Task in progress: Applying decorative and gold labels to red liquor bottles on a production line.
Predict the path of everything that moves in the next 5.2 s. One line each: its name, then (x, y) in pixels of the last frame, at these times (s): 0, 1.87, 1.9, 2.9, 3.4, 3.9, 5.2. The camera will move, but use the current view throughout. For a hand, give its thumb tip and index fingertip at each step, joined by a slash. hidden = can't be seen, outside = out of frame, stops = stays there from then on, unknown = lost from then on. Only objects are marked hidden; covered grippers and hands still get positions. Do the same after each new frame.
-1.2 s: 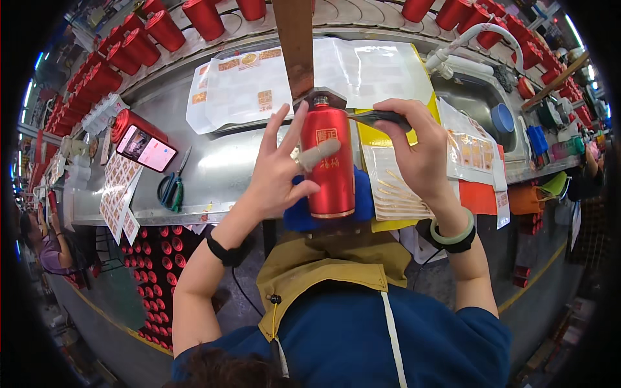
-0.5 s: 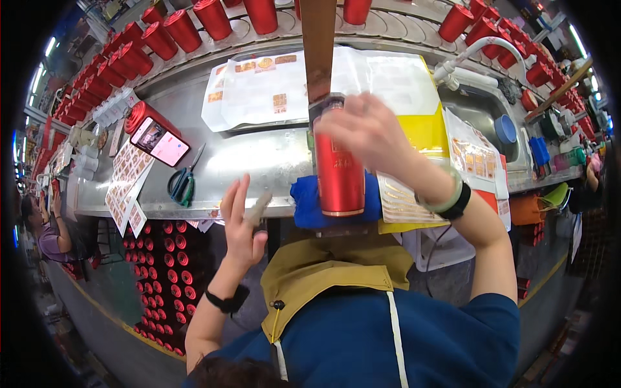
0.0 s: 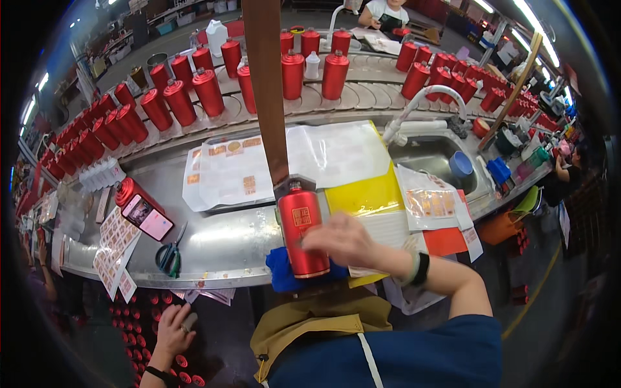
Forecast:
red liquor bottle: (303, 231) (213, 364) (213, 364) (201, 360) (192, 363) (192, 363) hidden
dark flat squeegee: hidden (222, 263) (222, 264) hidden hidden (316, 283) (333, 254)
left hand: (193, 334)/(194, 318) (217, 371)/(212, 366) (217, 370)/(212, 365) (211, 358)/(204, 357) (235, 373)/(225, 359) (110, 184)/(115, 164) (177, 178)/(203, 157)
right hand: (316, 245)/(310, 243) (228, 270)/(221, 263) (228, 270)/(220, 263) (224, 273)/(216, 265) (227, 297)/(221, 290) (300, 296)/(290, 283) (310, 265)/(308, 231)

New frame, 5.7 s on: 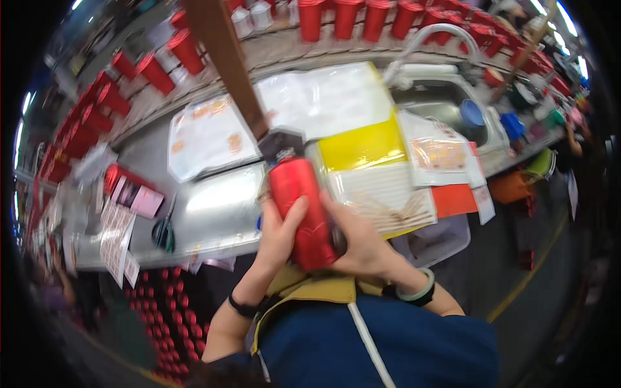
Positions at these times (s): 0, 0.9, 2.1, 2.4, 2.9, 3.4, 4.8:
red liquor bottle: (301, 210) (287, 195) (290, 193) (290, 193) (293, 190) (290, 190) (285, 195)
dark flat squeegee: (337, 238) (327, 226) (380, 207) (382, 207) hidden hidden (306, 150)
gold Chinese character decal: hidden hidden hidden hidden (443, 130) (439, 125) (290, 184)
left hand: (301, 200)/(285, 181) (248, 171)/(232, 155) (239, 170)/(232, 162) (235, 173)/(223, 150) (290, 207)/(264, 171) (294, 211)/(261, 175) (298, 194)/(267, 163)
right hand: (315, 263)/(324, 191) (315, 242)/(314, 178) (360, 213)/(361, 199) (367, 211)/(370, 203) (448, 136)/(455, 135) (446, 127)/(453, 128) (288, 158)/(282, 152)

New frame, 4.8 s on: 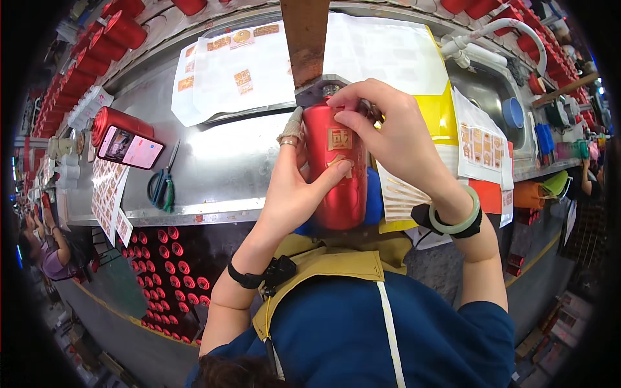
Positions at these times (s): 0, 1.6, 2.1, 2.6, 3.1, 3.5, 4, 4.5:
dark flat squeegee: (372, 111) (374, 109) (384, 136) (383, 137) (384, 137) (384, 137) (385, 141) (384, 155)
left hand: (349, 164)/(308, 113) (347, 164)/(313, 117) (324, 132)/(307, 102) (325, 133)/(307, 103) unknown
right hand: (345, 116)/(339, 106) (343, 112)/(341, 99) (346, 131)/(356, 107) (342, 134)/(354, 107) (343, 134)/(354, 106) (341, 137)/(355, 108) (345, 143)/(358, 109) (344, 163)/(360, 119)

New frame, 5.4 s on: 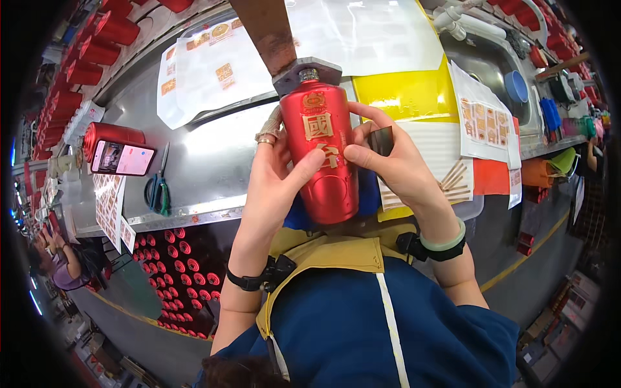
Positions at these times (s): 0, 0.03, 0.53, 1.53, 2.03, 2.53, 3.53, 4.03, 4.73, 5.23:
dark flat squeegee: (381, 141) (381, 141) (359, 127) (357, 36) (287, 83) (360, 102) (473, 152) (459, 161) (398, 119) (325, 78)
gold medallion band decal: (220, 31) (220, 31) (220, 31) (220, 31) (220, 31) (220, 31) (220, 31) (228, 37) (201, 40) (235, 117)
left hand: (325, 155)/(292, 109) (325, 155)/(292, 109) (325, 153)/(292, 107) (315, 140)/(303, 93) (231, 177)/(272, 119) (259, 186)/(279, 113) (245, 67)/(225, 49) (250, 49)/(247, 43) (193, 48)/(192, 38) (240, 115)/(207, 65)
right hand: (342, 153)/(346, 110) (342, 153)/(346, 110) (363, 123)/(361, 90) (370, 42)/(343, 17) (325, 102)/(311, 92) (356, 201)/(337, 201) (449, 137)/(452, 141) (438, 149)/(440, 150) (355, 117)/(355, 103) (252, 100)/(256, 66)

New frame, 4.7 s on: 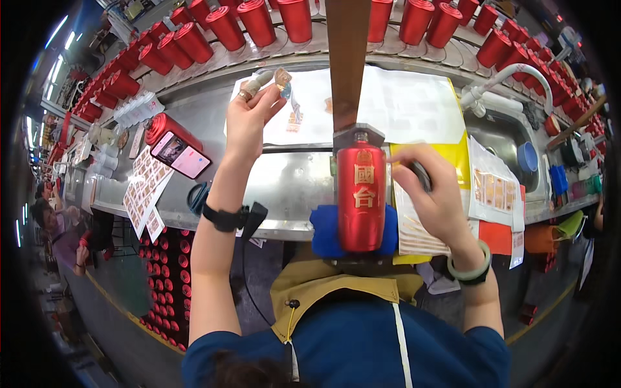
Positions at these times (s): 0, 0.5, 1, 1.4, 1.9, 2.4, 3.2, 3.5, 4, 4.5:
dark flat squeegee: (420, 176) (380, 141) (436, 184) (435, 200) (446, 209) (447, 224) (411, 230) (410, 218) stops
gold medallion band decal: (283, 85) (326, 168) (372, 207) (383, 218) (385, 231) (387, 233) (372, 246) (365, 234) (362, 228) (361, 226)
left hand: (275, 89)/(273, 80) (319, 152)/(303, 110) (347, 185)/(341, 165) (356, 196)/(353, 166) (362, 219)/(367, 188) (364, 219)/(366, 192) (351, 243)/(349, 217) (344, 220)/(341, 202) (332, 209)/(331, 190) (338, 215)/(331, 195)
right hand: (391, 171)/(393, 162) (337, 143)/(338, 122) (401, 172)/(394, 155) (410, 189)/(407, 180) (420, 215)/(418, 211) (418, 215)/(423, 229) (383, 241)/(388, 233) (381, 226)/(390, 220) (386, 220)/(388, 218) (384, 218)/(387, 217)

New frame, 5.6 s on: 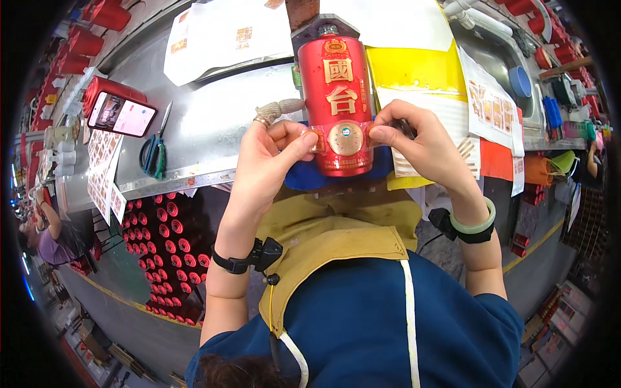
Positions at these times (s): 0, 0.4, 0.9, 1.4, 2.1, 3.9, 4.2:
dark flat squeegee: (404, 128) (404, 128) (403, 128) (406, 125) hidden (393, 135) (392, 142)
left hand: (310, 135)/(299, 110) (310, 134)/(297, 107) (312, 137)/(301, 107) (314, 137)/(298, 107) (356, 196)/(318, 131) (336, 135)/(303, 84) (320, 123)/(304, 83)
right hand: (372, 133)/(373, 131) (372, 133)/(373, 131) (371, 133)/(373, 132) (375, 131)/(382, 123) (346, 167)/(378, 93) (350, 143)/(360, 103) (382, 127)/(382, 103)

